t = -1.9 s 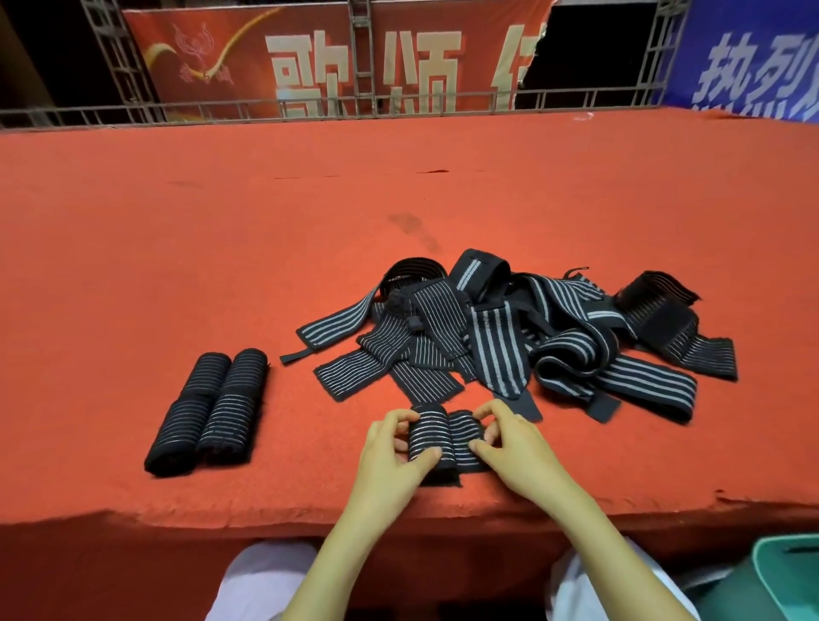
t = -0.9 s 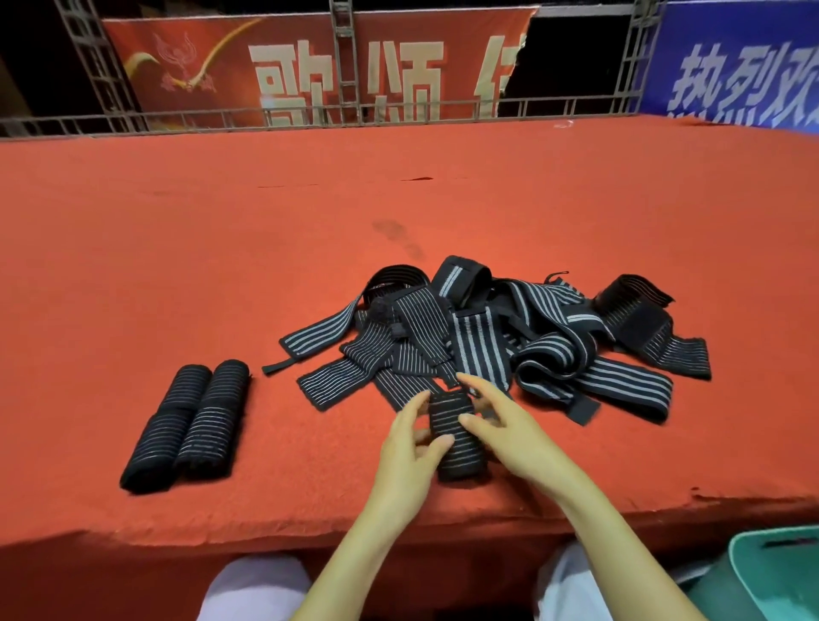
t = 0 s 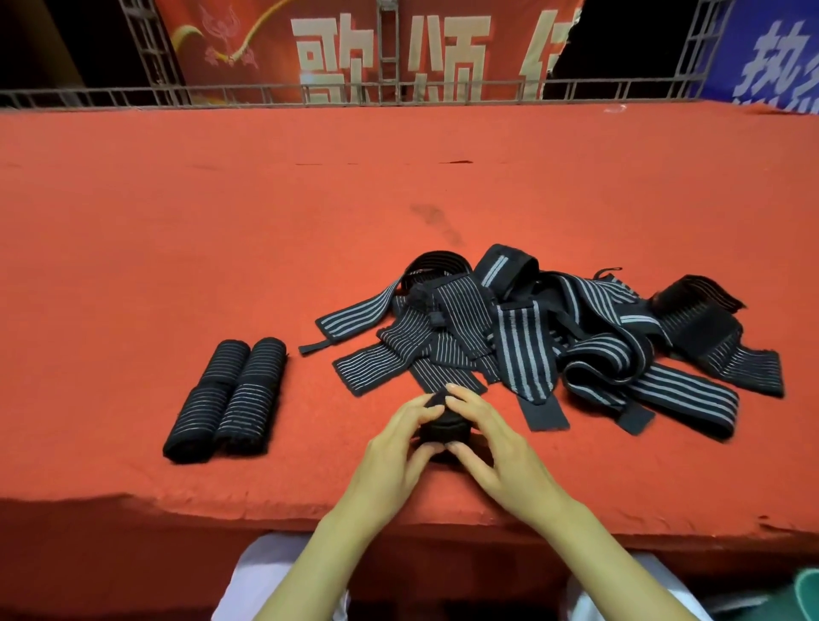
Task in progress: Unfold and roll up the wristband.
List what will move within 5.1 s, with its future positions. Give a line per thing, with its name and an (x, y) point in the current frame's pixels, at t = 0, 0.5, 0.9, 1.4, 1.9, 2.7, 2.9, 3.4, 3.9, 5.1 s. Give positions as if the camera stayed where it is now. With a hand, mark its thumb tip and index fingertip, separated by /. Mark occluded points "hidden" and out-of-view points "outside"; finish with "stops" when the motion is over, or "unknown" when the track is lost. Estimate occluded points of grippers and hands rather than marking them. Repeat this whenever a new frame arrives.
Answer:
black wristband with thin stripes: (444, 424) (447, 424) (441, 411) (285, 338) (239, 345) stops
black wristband with wide gray stripes: (525, 350) (525, 350) (525, 350) (525, 350) (525, 350) (525, 350) (515, 345) (537, 339) (543, 340) (437, 340)
left hand: (439, 440)/(447, 408) (439, 429)/(438, 384) (425, 428)/(430, 385) (269, 349)/(270, 330) (217, 357)/(228, 341) (392, 335)/(395, 322) (466, 339)/(464, 320) (468, 338)/(439, 310) (447, 312)/(441, 307) (391, 341)/(393, 334)
right hand: (452, 441)/(444, 392) (455, 428)/(449, 399) (449, 425)/(454, 372) (293, 336)/(301, 307) (244, 341)/(250, 323) (420, 334)/(420, 316) (502, 341)/(509, 313) (487, 351)/(485, 316) (493, 342)/(493, 322) (517, 332)/(503, 324)

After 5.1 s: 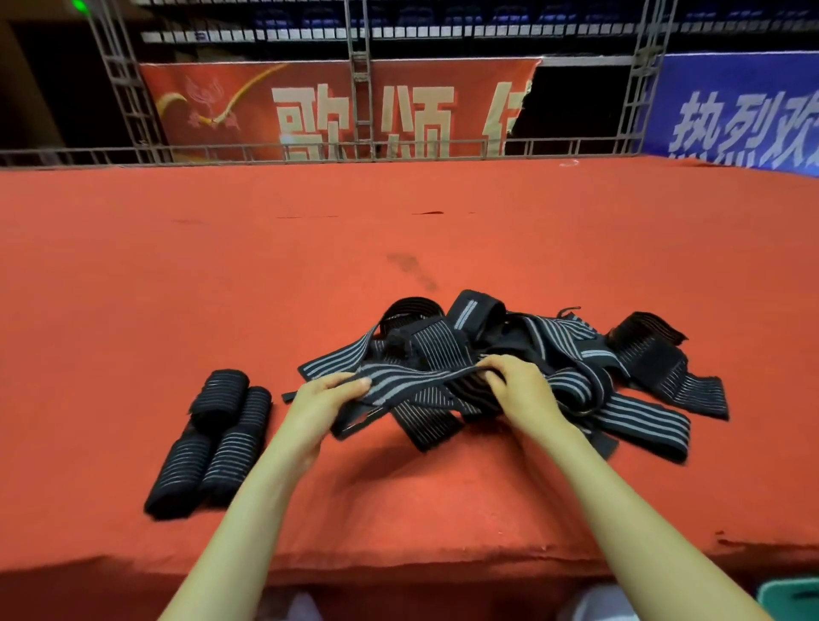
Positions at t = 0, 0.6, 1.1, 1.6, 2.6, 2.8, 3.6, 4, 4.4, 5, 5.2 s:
black wristband with wide gray stripes: (412, 383) (469, 371) (425, 350) (405, 341) (421, 358) (434, 391) (483, 489) (485, 491) (496, 492) (518, 471) (518, 471)
black wristband with wide gray stripes and velcro patch: (573, 388) (573, 388) (573, 388) (573, 388) (573, 388) (573, 388) (573, 388) (573, 388) (573, 388) (559, 405) (572, 393)
left hand: (369, 386)/(371, 379) (438, 341)/(443, 335) (419, 339)/(411, 340) (371, 328)/(370, 331) (324, 388)/(320, 382) (327, 405)/(313, 405) (412, 488)/(399, 450) (407, 483)/(400, 453) (462, 479)/(455, 446) (534, 401)/(535, 377) (566, 407)/(569, 382)
right hand: (486, 372)/(473, 364) (495, 383)/(485, 354) (499, 367)/(496, 368) (535, 337)/(525, 343) (500, 325)/(499, 318) (523, 345)/(526, 338) (553, 449)/(576, 422) (567, 474)/(567, 450) (512, 485)/(503, 453) (579, 373)/(596, 360) (596, 366)/(595, 378)

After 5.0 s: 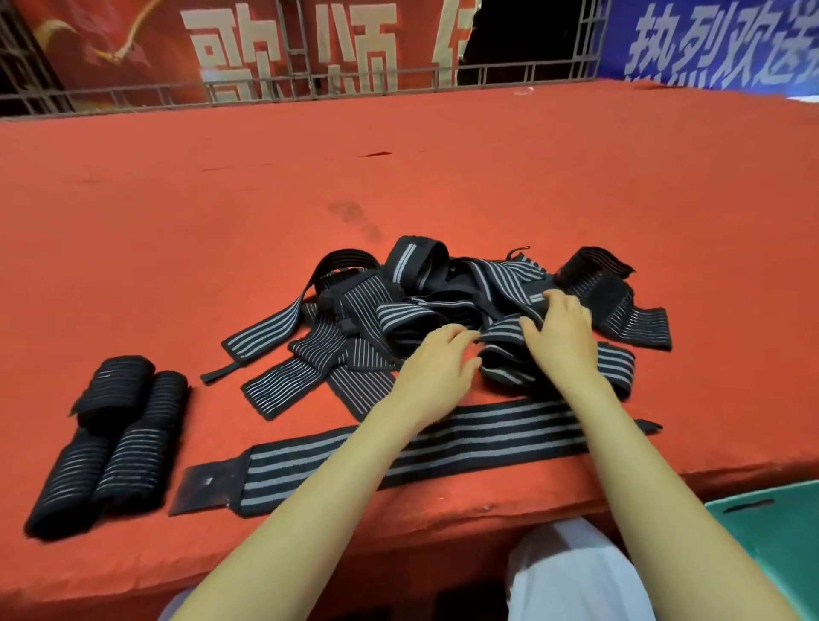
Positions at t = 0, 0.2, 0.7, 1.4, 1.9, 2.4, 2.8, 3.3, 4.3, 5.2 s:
black wristband with wide gray stripes and velcro patch: (508, 351) (522, 334) (500, 285) (511, 344) (501, 323) (472, 375) (472, 348) (460, 349) (440, 318) (333, 308)
left hand: (478, 352)/(480, 325) (513, 354)/(517, 327) (473, 332)/(479, 334) (476, 365)/(471, 343) (472, 363)/(457, 303) (445, 345)/(440, 337) (443, 342)/(434, 340) (393, 331)/(385, 343) (411, 354)/(364, 312) (259, 239)/(249, 247)
right hand: (527, 316)/(545, 300) (544, 307)/(544, 319) (517, 258)/(512, 280) (545, 336)/(544, 318) (529, 305)/(507, 286) (513, 375)/(519, 327) (517, 370)/(517, 348) (533, 349)/(533, 350) (491, 260)/(494, 259) (401, 357)/(398, 350)

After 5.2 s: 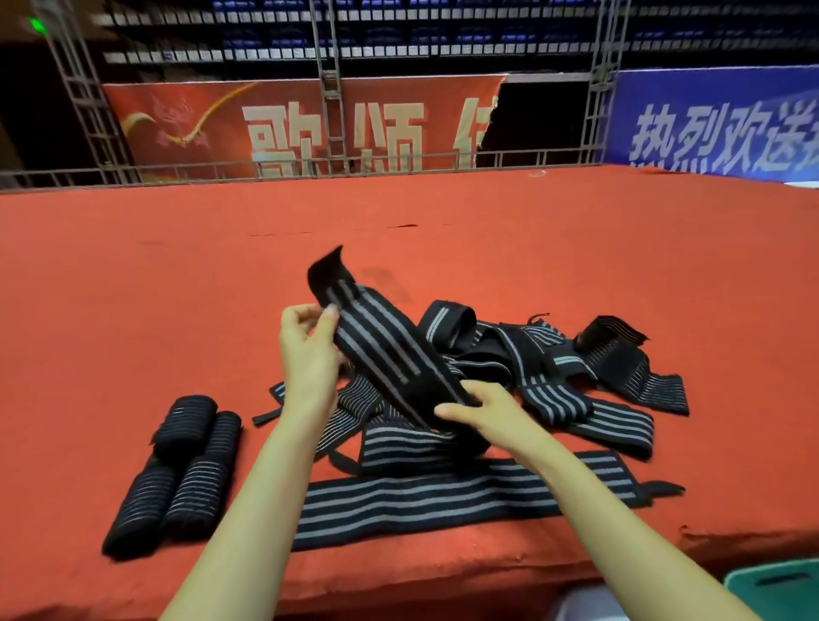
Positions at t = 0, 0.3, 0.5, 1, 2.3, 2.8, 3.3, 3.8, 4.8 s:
black wristband with wide gray stripes and velcro patch: (399, 362) (441, 362) (456, 458) (458, 460) (423, 488) (419, 493) (447, 486) stops
left hand: (330, 305)/(323, 310) (333, 378)/(297, 348) (325, 441)/(310, 399) (309, 470)/(300, 430) (246, 502)/(237, 506) (245, 507)/(234, 515) (248, 508)/(238, 519) (238, 530)/(246, 517) (244, 533)/(224, 531)
right hand: (438, 410)/(435, 404) (481, 343)/(492, 334) (503, 415)/(500, 393) (503, 452)/(511, 431) (419, 537)/(404, 460) (424, 541)/(406, 475) (294, 547)/(284, 491) (292, 548)/(278, 511) (272, 558)/(273, 500)

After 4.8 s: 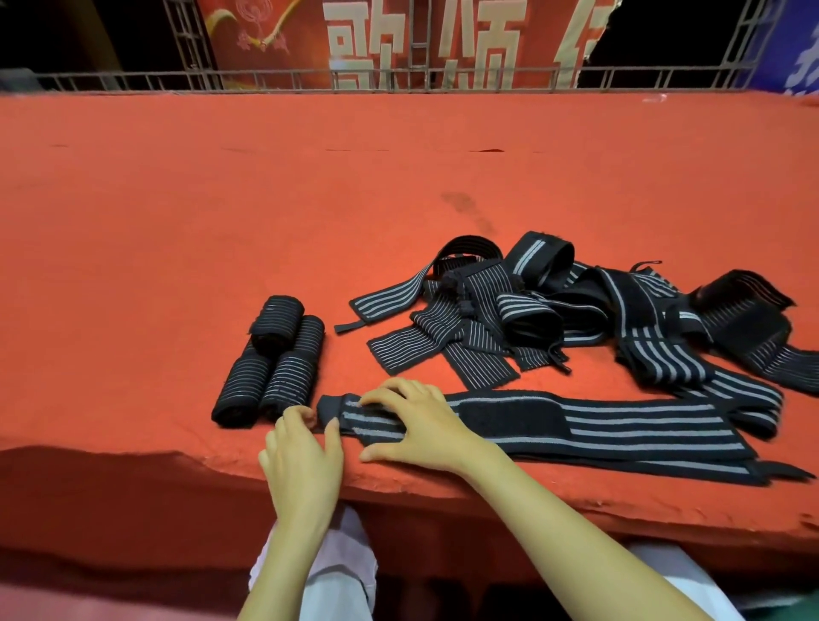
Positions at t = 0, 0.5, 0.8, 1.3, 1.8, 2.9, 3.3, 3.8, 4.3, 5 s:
black wristband with wide gray stripes: (550, 458) (551, 457) (557, 457) (565, 456) (613, 464) (657, 468) (661, 469) (646, 471) (595, 470) (434, 431)
black wristband with wide gray stripes and velcro patch: (525, 421) (525, 420) (527, 420) (535, 420) (568, 425) (607, 428) (611, 429) (593, 430) (548, 426) (488, 427)
left hand: (331, 423)/(314, 418) (347, 386)/(335, 390) (350, 411)/(353, 393) (364, 403)/(364, 387) (421, 408)/(431, 397) (466, 442)/(475, 389) (467, 418)/(475, 406) (449, 409)/(423, 388) (414, 417)/(410, 387) (439, 417)/(427, 388)
right hand: (357, 449)/(358, 400) (370, 435)/(374, 390) (385, 446)/(381, 409) (398, 449)/(393, 413) (445, 449)/(440, 403) (491, 451)/(489, 402) (491, 453)/(490, 403) (463, 455)/(466, 396) (425, 453)/(434, 399) (482, 462)/(484, 395)

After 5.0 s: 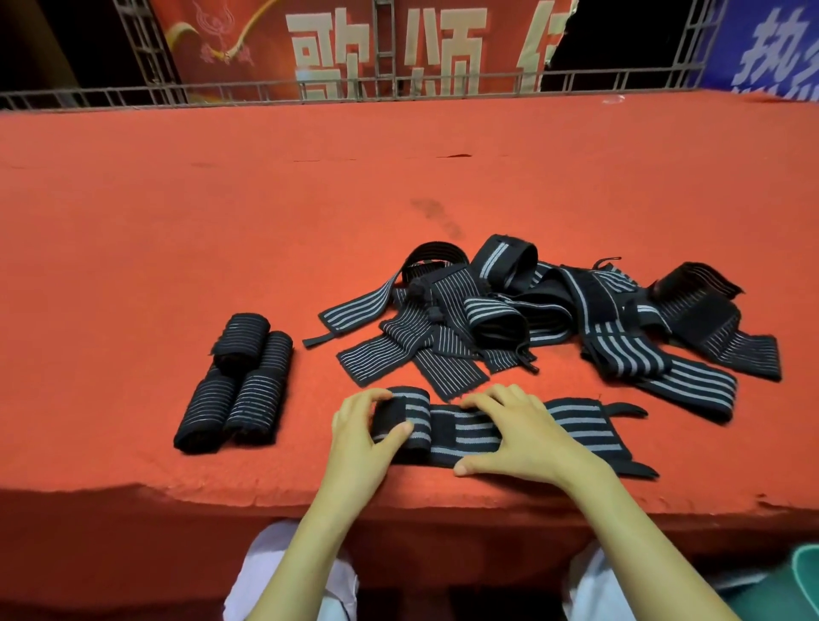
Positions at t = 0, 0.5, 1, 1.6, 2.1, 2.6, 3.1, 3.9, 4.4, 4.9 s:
black wristband with wide gray stripes: (407, 439) (387, 419) (393, 403) (401, 417) (354, 401) (419, 402) (416, 410) (517, 411) (532, 392) (617, 358)
black wristband with wide gray stripes and velcro patch: (458, 431) (435, 424) (426, 424) (421, 419) (365, 408) (426, 409) (420, 411) (517, 411) (533, 381) (617, 358)
left hand: (409, 425)/(396, 397) (391, 414)/(354, 393) (415, 423)/(404, 390) (405, 420)/(381, 396) (362, 415)/(328, 389) (426, 403)/(438, 400) (417, 406)/(382, 391) (507, 407)/(479, 398) (525, 423)/(514, 375) (615, 357)/(602, 353)
right hand: (453, 468)/(454, 400) (427, 460)/(430, 395) (414, 456)/(420, 396) (456, 461)/(455, 403) (391, 455)/(398, 402) (451, 452)/(449, 397) (465, 431)/(468, 396) (519, 398)/(525, 390) (537, 434)/(538, 380) (663, 350)/(647, 357)

